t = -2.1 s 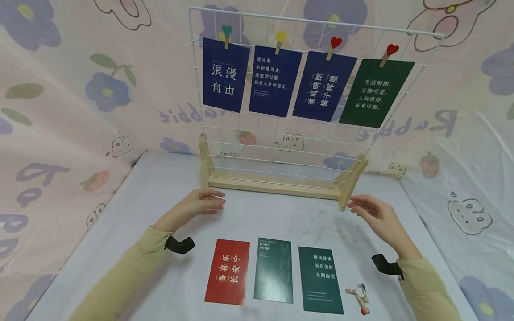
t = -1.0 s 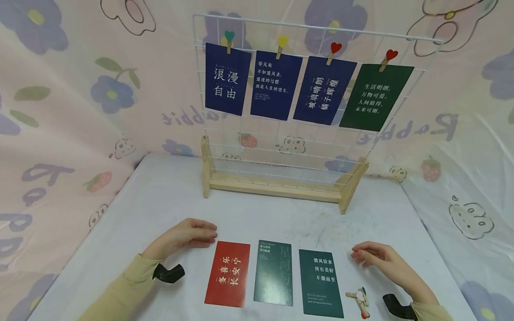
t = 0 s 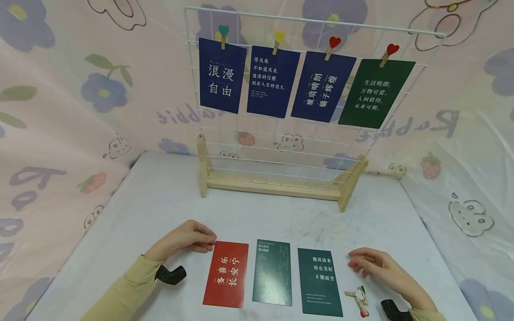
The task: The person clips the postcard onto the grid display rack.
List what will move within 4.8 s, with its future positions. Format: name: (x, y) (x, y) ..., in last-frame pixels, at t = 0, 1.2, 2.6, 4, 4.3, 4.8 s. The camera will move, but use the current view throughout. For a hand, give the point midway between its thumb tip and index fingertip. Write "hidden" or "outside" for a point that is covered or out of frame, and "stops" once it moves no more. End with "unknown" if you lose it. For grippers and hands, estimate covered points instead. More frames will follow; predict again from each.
red postcard: (226, 274) (227, 275) (229, 248) stops
left hand: (216, 241) (219, 247) (220, 223) stops
right hand: (357, 259) (358, 260) (364, 272) (366, 287) stops

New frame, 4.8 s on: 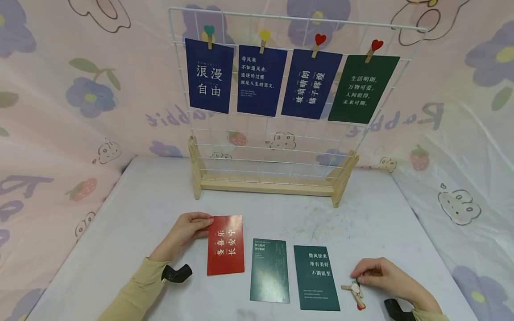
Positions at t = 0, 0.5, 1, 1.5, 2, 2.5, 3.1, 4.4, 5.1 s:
red postcard: (226, 244) (225, 244) (225, 245) (224, 244) (222, 241) (221, 237) (219, 233) (223, 224) (224, 206)
wooden clip with dark green heart: (359, 285) (358, 284) (358, 280) (355, 268) (349, 244) (344, 232) (334, 227) (309, 212) (290, 195)
left hand: (213, 221) (212, 220) (211, 221) (210, 221) (208, 218) (208, 215) (205, 211) (210, 201) (209, 186)
right hand: (360, 281) (360, 281) (361, 275) (359, 263) (355, 241) (348, 227) (338, 222) (312, 208) (294, 191)

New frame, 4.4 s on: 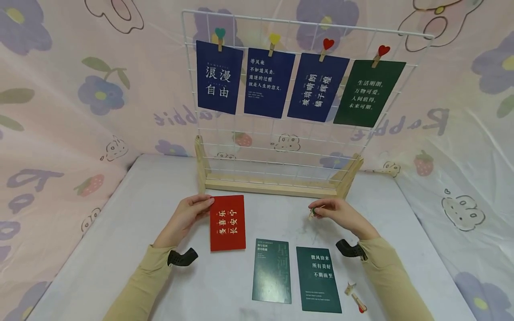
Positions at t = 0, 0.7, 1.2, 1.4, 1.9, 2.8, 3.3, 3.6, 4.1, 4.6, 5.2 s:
red postcard: (227, 223) (228, 206) (231, 196) (231, 192) (232, 185) (237, 171) (239, 165) (240, 161) (241, 157) stops
wooden clip with dark green heart: (312, 214) (294, 196) (285, 185) (281, 181) (272, 173) (264, 162) (262, 155) (259, 151) (257, 143) (255, 135) (252, 131)
left hand: (214, 201) (214, 185) (216, 176) (217, 172) (218, 163) (223, 151) (224, 145) (226, 141) (228, 137) stops
right hand: (315, 210) (298, 192) (289, 182) (285, 178) (276, 170) (268, 160) (266, 151) (264, 147) (263, 138) (260, 129) (258, 125)

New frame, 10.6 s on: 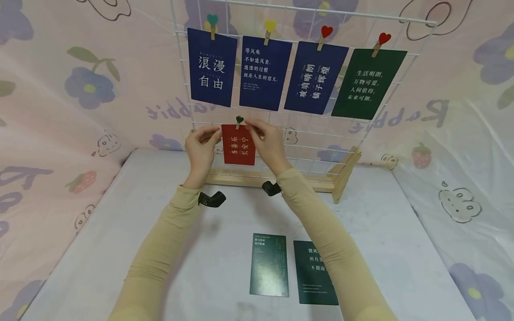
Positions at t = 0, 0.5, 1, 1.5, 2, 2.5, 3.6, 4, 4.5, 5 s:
left hand: (221, 128) (229, 140) (234, 155) (244, 178) (250, 204) (253, 218) (254, 224) (254, 227) (255, 231) (256, 238)
right hand: (248, 122) (258, 129) (280, 140) (300, 158) (317, 179) (336, 207) (359, 244) (364, 254) (364, 261) (362, 264)

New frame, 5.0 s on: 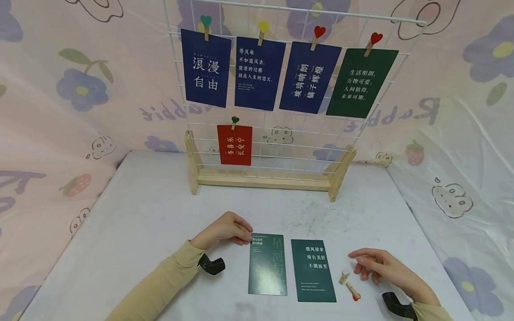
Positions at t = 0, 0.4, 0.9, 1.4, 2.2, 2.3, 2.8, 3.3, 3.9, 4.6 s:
green postcard with faint lettering: (267, 264) (267, 264) (268, 264) (268, 262) (264, 248) (264, 248) (264, 248) (264, 247) (262, 247) (254, 243)
wooden clip with white heart: (344, 277) (344, 277) (344, 277) (344, 277) (343, 277) (343, 277) (343, 276) (344, 273) (344, 264) (335, 237)
left hand: (254, 237) (254, 239) (255, 240) (254, 237) (252, 224) (253, 223) (252, 224) (250, 225) (248, 224) (244, 219)
right hand: (358, 261) (357, 260) (356, 261) (352, 263) (349, 271) (349, 272) (348, 273) (348, 271) (350, 263) (340, 233)

